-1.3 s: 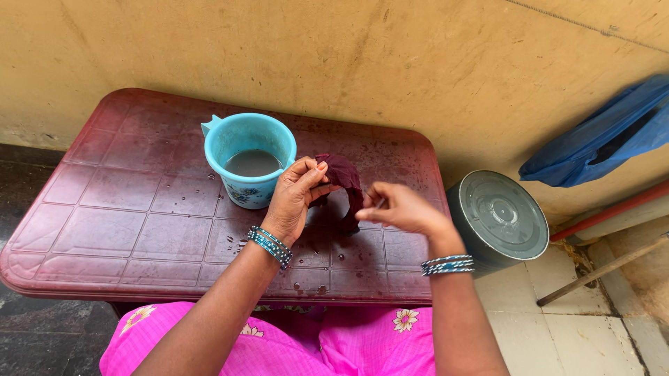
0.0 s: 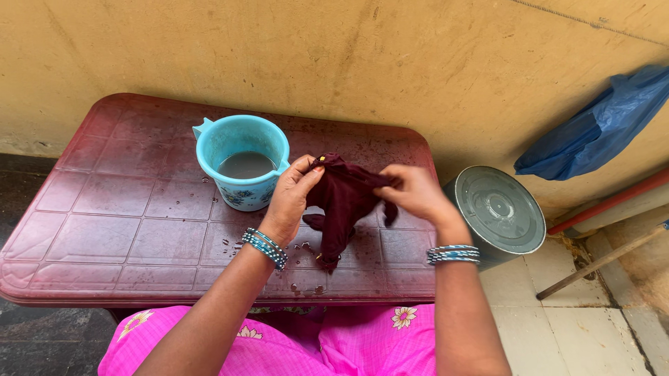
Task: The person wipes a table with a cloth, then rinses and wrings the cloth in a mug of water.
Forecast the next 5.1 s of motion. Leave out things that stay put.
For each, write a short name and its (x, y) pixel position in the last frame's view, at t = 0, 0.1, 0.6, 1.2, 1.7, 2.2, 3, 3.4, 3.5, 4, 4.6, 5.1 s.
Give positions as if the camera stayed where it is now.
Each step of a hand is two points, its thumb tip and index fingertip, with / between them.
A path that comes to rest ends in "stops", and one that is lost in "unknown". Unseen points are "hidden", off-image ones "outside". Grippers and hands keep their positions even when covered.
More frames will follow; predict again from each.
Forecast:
maroon cloth: (343, 198) (336, 192) (328, 189) (377, 144) (394, 154) (415, 187) (398, 151) (403, 142) (405, 146) (400, 157) (393, 161) (376, 147)
left hand: (319, 169)/(326, 168) (309, 163)/(315, 156) (305, 160)/(308, 149) (363, 77)/(372, 72) (354, 93)/(359, 96) (386, 167)/(372, 151) (325, 134)/(326, 133) (329, 118)/(330, 112) (337, 128)/(335, 109) (320, 116)/(331, 108) (317, 117)/(332, 113) (330, 113)/(325, 99)
right hand: (382, 193)/(380, 184) (395, 189)/(391, 180) (364, 209)/(362, 190) (404, 168)/(400, 153) (510, 160)/(489, 136) (513, 159)/(476, 110) (555, 157)/(532, 107) (494, 150)/(527, 109) (474, 148)/(522, 111) (480, 147)/(490, 141) (478, 142)/(494, 129) (454, 148)/(451, 145)

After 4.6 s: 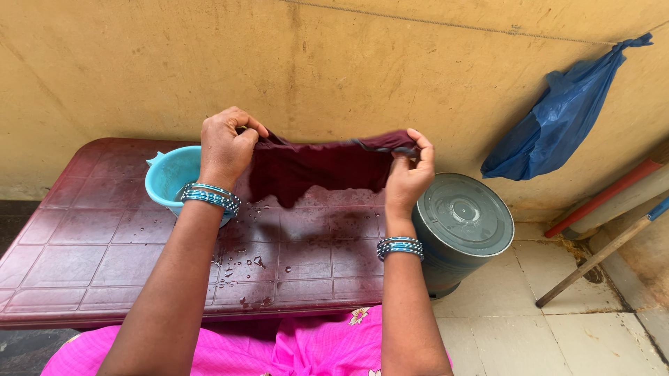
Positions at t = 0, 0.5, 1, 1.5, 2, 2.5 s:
maroon cloth: (324, 167) (321, 157) (325, 206) (314, 171) (313, 143) (291, 185)
left hand: (249, 135)/(262, 130) (267, 131)/(264, 120) (293, 170)/(292, 154) (273, 124)/(268, 107) (283, 134)/(279, 118) (148, 157)/(135, 161)
right hand: (398, 144)/(408, 131) (392, 153)/(394, 150) (347, 213)/(352, 200) (358, 196)/(356, 188) (345, 176)/(346, 163) (319, 183)/(317, 176)

